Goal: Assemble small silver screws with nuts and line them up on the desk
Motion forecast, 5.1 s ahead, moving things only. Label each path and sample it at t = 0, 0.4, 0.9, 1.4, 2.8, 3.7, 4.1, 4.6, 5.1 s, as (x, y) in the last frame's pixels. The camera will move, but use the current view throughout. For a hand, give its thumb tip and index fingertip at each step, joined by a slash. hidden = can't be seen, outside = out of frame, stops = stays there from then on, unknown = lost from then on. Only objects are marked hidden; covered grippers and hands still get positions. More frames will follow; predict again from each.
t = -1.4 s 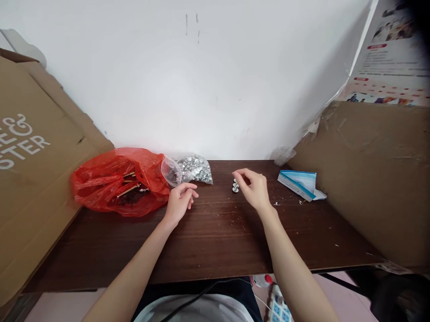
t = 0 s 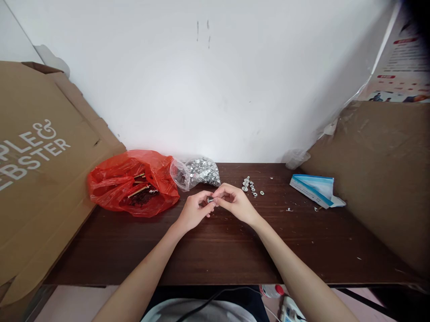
small silver screw: (210, 200) (205, 194) (205, 193) (208, 193) (209, 195) (207, 193) (208, 193) (205, 190) (205, 190)
left hand: (216, 203)/(217, 199) (210, 196)/(211, 194) (209, 195)/(210, 193) (211, 196)/(211, 194) (212, 197)/(212, 194) (210, 197)/(211, 193) (211, 196)/(211, 192) (208, 193)/(208, 189) (209, 193)/(208, 190)
right hand: (215, 199)/(214, 198) (255, 184)/(256, 185) (251, 191)/(252, 193) (215, 198)/(214, 193) (213, 195)/(215, 192) (213, 197)/(212, 190) (213, 197)/(214, 190) (218, 192)/(216, 185) (219, 192)/(217, 187)

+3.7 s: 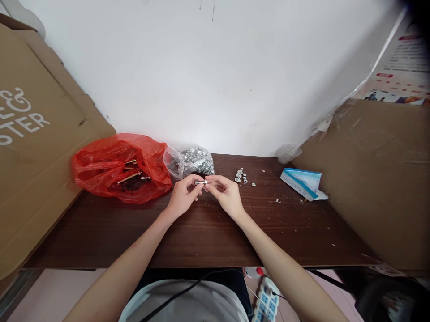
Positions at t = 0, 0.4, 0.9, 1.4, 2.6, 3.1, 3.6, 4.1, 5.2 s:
right hand: (205, 186)/(205, 179) (206, 186)/(207, 179) (211, 181)/(209, 174) (212, 181)/(210, 176) (214, 180)/(212, 174) (214, 179)/(214, 177) (211, 180)/(212, 178) (208, 183)/(211, 177) (208, 186)/(206, 180)

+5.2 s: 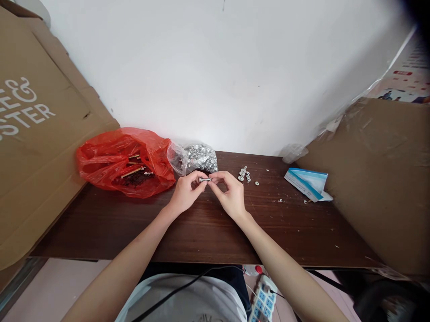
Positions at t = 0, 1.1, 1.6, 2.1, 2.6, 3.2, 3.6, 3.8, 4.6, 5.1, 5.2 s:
small silver screw: (204, 180) (204, 180) (206, 182) (206, 182) (205, 181) (207, 179) (209, 181) (209, 181) (208, 183) (209, 210) (209, 212)
small silver nut: (210, 180) (208, 180) (212, 182) (211, 182) (211, 182) (211, 179) (213, 181) (212, 180) (211, 180) (210, 214) (211, 215)
left hand: (207, 182)/(207, 179) (207, 183)/(208, 180) (209, 185)/(210, 182) (208, 185)/(210, 182) (209, 184)/(209, 181) (212, 180)/(211, 178) (215, 183)/(217, 181) (214, 182)/(216, 180) (212, 184)/(216, 184) (212, 214)/(219, 219) (212, 214)/(219, 219)
right hand: (212, 182)/(210, 177) (210, 181)/(210, 178) (215, 173)/(211, 175) (214, 174)/(208, 186) (212, 179)/(214, 190) (212, 182)/(211, 175) (223, 173)/(217, 178) (218, 177)/(214, 173) (253, 162)/(252, 160) (186, 162)/(176, 165) (176, 161)/(167, 163)

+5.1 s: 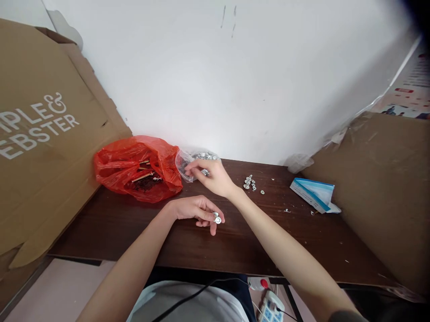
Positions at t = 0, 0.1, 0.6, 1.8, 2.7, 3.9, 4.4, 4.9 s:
small silver screw: (216, 216) (217, 218) (217, 216) (214, 197) (204, 177) (201, 177) (200, 176) (196, 173)
small silver nut: (218, 220) (218, 222) (219, 221) (217, 200) (205, 178) (202, 178) (201, 175) (197, 171)
left hand: (220, 220)/(226, 225) (219, 220)/(225, 226) (218, 219)/(225, 223) (216, 200)/(220, 202) (207, 180)/(208, 174) (205, 179)/(206, 173) (204, 177)/(204, 171) (200, 174)/(198, 172)
right hand: (195, 169)/(186, 172) (185, 167)/(177, 169) (186, 166)/(184, 167) (210, 176)/(211, 172) (216, 174)/(216, 170) (209, 179)/(208, 174) (209, 178)/(209, 174) (207, 180)/(206, 178)

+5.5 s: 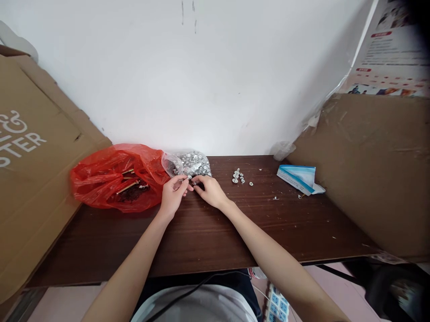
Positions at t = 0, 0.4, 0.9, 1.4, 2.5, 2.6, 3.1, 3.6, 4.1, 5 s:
small silver nut: hidden hidden hidden hidden (199, 171) (199, 172) (193, 178) (193, 181) (191, 180) (195, 180)
left hand: (190, 179)/(189, 178) (193, 183)/(193, 180) (192, 185)/(195, 182) (192, 186)/(195, 182) (190, 179)/(189, 176) (190, 180)/(190, 176) (194, 182)/(194, 179) (194, 183)/(196, 177) (195, 184)/(196, 177) (196, 184)/(197, 181)
right hand: (196, 187)/(191, 181) (197, 175)/(197, 178) (192, 183)/(193, 181) (193, 182)/(193, 180) (203, 173)/(202, 169) (203, 172)/(202, 170) (194, 179)/(195, 178) (193, 182)/(193, 179) (194, 182)/(194, 183) (195, 181)/(193, 179)

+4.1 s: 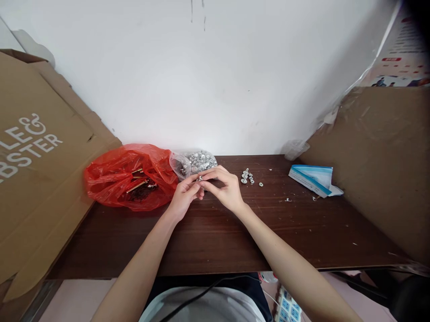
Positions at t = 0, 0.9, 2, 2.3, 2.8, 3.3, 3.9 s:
right hand: (202, 182)/(202, 182) (203, 180)/(201, 178) (205, 183)/(203, 180) (204, 182)/(203, 184) (206, 178)/(209, 188) (203, 182)/(206, 187) (203, 183)/(205, 183)

